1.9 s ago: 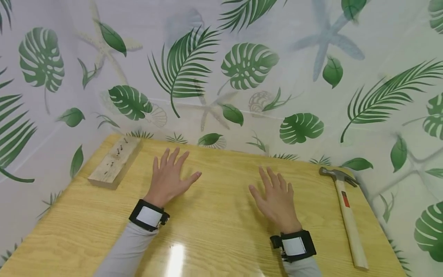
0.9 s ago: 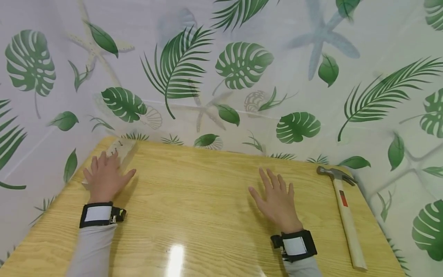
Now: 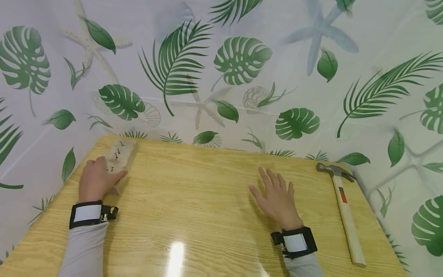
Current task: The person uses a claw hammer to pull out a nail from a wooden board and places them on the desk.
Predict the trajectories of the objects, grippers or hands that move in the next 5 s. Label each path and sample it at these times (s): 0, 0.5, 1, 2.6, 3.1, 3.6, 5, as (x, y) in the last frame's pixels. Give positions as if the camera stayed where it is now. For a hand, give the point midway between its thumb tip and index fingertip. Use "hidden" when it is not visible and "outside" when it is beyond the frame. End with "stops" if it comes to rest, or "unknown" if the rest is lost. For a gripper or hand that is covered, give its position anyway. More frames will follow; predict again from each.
wooden board: (116, 162) (153, 170) (191, 179) (222, 188) stops
claw hammer with wooden handle: (344, 202) (344, 202) (344, 202) (344, 202) (344, 201) (338, 193) (199, 197)
left hand: (132, 164) (167, 170) (200, 177) (217, 178) (214, 178) (214, 175) (225, 199)
right hand: (259, 174) (260, 173) (262, 173) (345, 204) (342, 219) (340, 206) (233, 196)

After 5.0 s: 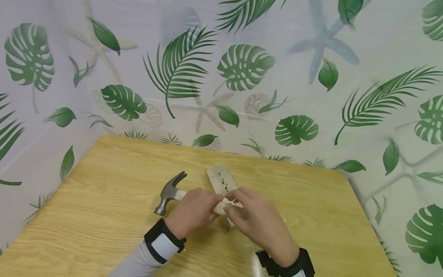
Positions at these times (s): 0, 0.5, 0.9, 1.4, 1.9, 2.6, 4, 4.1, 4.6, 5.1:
claw hammer with wooden handle: (202, 202) (207, 189) (226, 196) (260, 193) (245, 167) (231, 158) (235, 161) (234, 161) (240, 173) (259, 184)
left hand: (225, 203) (224, 188) (238, 193) (224, 187) stops
right hand: (234, 200) (240, 168) (243, 168) (271, 160) (248, 130) (227, 120) (237, 127) (236, 127) (250, 139) (278, 154)

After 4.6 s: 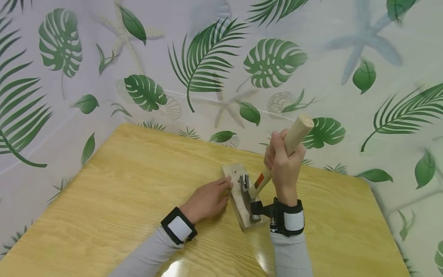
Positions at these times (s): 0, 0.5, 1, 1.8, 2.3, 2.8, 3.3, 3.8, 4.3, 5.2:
claw hammer with wooden handle: (266, 175) (284, 189) (297, 204) (291, 208) (291, 208) (289, 209) (292, 207) (279, 191) (266, 168) (249, 150)
small metal nail: (244, 182) (253, 187) (255, 193) (225, 169) (143, 161) (136, 165) stops
left hand: (236, 186) (239, 188) (251, 191) (232, 169) (155, 159) (149, 164) (159, 150) (238, 186) stops
right hand: (276, 140) (306, 158) (330, 174) (318, 175) (314, 173) (310, 174) (310, 175) (291, 165) (268, 130) (246, 112)

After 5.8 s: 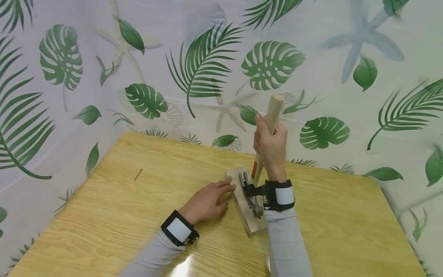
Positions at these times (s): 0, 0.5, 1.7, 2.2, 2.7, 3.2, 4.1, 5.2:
claw hammer with wooden handle: (259, 162) (276, 184) (289, 204) (287, 205) (286, 203) (283, 203) (269, 185) (244, 146)
small metal nail: (244, 179) (254, 180) (248, 195) (213, 174) (149, 174) (148, 173) (146, 176) (146, 176)
left hand: (238, 189) (238, 188) (249, 195) (217, 175) (158, 176) (156, 175) (233, 188) (234, 189)
right hand: (262, 127) (295, 155) (312, 171) (306, 171) (299, 168) (294, 166) (277, 154) (239, 109)

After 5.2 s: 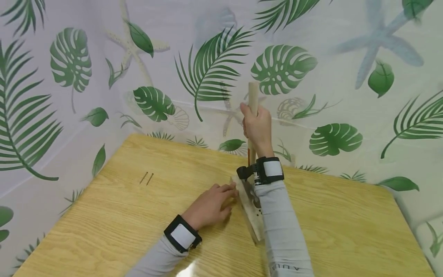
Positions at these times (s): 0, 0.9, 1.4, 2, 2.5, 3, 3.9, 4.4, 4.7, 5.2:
claw hammer with wooden handle: (252, 151) (275, 185) (288, 201) (288, 208) (288, 209) (290, 209) (311, 219) (349, 244) (349, 234) (329, 217)
small metal nail: hidden (250, 175) (256, 192) (243, 196) (228, 180) (159, 173) hidden hidden hidden hidden
left hand: (240, 195) (241, 195) (244, 192) (251, 200) (234, 181) (172, 174) (170, 172) (181, 169) (182, 169) (188, 171)
right hand: (247, 113) (290, 161) (308, 169) (311, 174) (307, 174) (308, 173) (326, 180) (358, 199) (353, 193) (326, 173)

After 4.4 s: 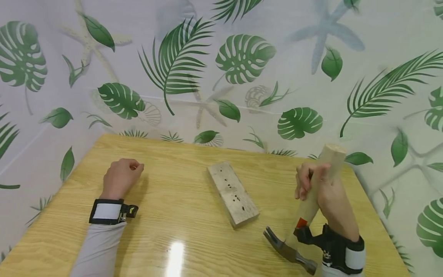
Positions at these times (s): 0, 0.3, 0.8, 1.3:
claw hammer with wooden handle: (307, 212) (309, 205) (297, 195) (289, 208)
left hand: (156, 165) (157, 164) (163, 166) (169, 168)
right hand: (313, 173) (311, 169) (293, 156) (281, 176)

